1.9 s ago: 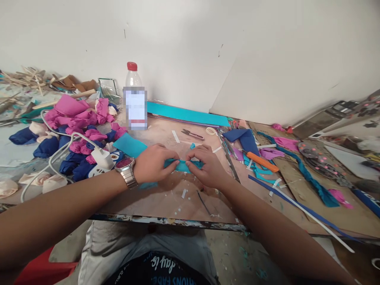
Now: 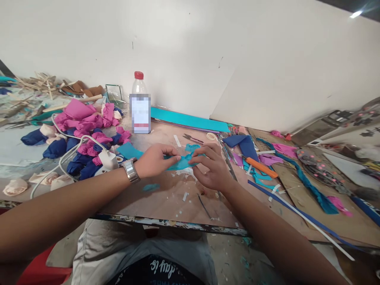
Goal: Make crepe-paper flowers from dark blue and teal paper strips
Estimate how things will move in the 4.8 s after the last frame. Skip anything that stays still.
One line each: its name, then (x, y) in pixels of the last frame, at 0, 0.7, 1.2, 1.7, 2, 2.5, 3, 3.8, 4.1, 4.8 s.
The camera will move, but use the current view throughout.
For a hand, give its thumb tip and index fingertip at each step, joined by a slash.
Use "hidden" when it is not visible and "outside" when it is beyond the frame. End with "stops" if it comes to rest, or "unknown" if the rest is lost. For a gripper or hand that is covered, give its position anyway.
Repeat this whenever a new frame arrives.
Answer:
teal crepe-paper strip: (183, 163) (178, 165) (182, 169) stops
left hand: (182, 157)/(181, 162) (182, 159)/(179, 163) (182, 163)/(181, 165) (182, 168)/(181, 170) (182, 168)/(180, 173) (176, 168)/(177, 173) (181, 168)/(178, 173) (182, 166)/(175, 173) (182, 166)/(180, 171) (184, 165)/(181, 168)
right hand: (193, 163)/(190, 164) (187, 167)/(185, 169) (194, 165)/(188, 163) (187, 166)/(186, 167) stops

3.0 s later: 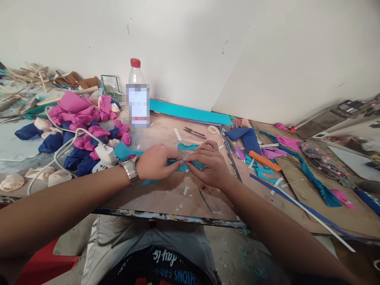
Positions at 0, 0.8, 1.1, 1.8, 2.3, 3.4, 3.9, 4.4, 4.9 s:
left hand: (182, 162)/(179, 167) (183, 160)/(175, 168) (182, 160)/(180, 166) (184, 159)/(181, 162) (185, 160)/(182, 161) (181, 157)/(183, 157) (181, 160)/(181, 164) stops

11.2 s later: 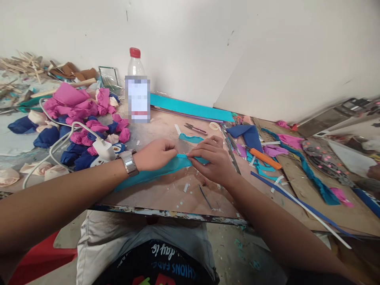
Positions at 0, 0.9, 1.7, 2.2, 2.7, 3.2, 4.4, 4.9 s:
teal crepe-paper strip: (181, 162) (184, 165) (185, 168) (185, 166) (185, 164) (184, 164) stops
left hand: (176, 153)/(173, 161) (184, 158)/(183, 161) (184, 164)/(184, 164) (181, 162)/(183, 162) (180, 160)/(180, 162) (180, 162)/(180, 162) (182, 161)/(172, 169) (182, 162)/(174, 169)

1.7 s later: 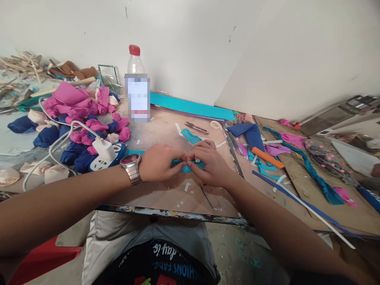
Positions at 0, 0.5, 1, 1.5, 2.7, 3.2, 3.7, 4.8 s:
left hand: (185, 163)/(185, 164) (181, 162)/(184, 162) (180, 160)/(181, 161) (180, 161)/(181, 162) (182, 161)/(173, 169) (182, 161)/(175, 168) (180, 163)/(181, 171) (184, 159)/(179, 166)

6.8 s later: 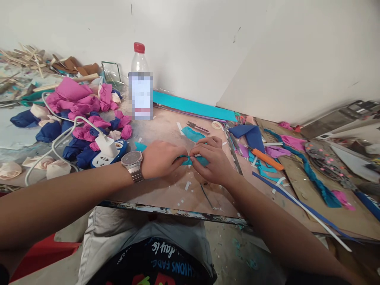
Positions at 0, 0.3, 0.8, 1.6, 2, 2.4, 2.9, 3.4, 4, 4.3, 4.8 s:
left hand: (186, 158)/(181, 158) (186, 159)/(182, 158) (185, 160)/(183, 159) (177, 160)/(180, 153) (182, 164)/(180, 157) (185, 166)/(181, 159) (185, 170)/(185, 167) (185, 170)/(181, 167) (187, 159)/(184, 163) (184, 162)/(181, 165) (184, 163)/(183, 166)
right hand: (192, 156)/(191, 158) (192, 157)/(191, 159) (191, 157)/(191, 158) (193, 154)/(193, 157) (189, 157)/(189, 159) (188, 158)/(188, 160) (186, 162)/(186, 164) (188, 160)/(188, 162) (191, 158)/(192, 160) (193, 159)/(194, 163) (192, 162)/(193, 164)

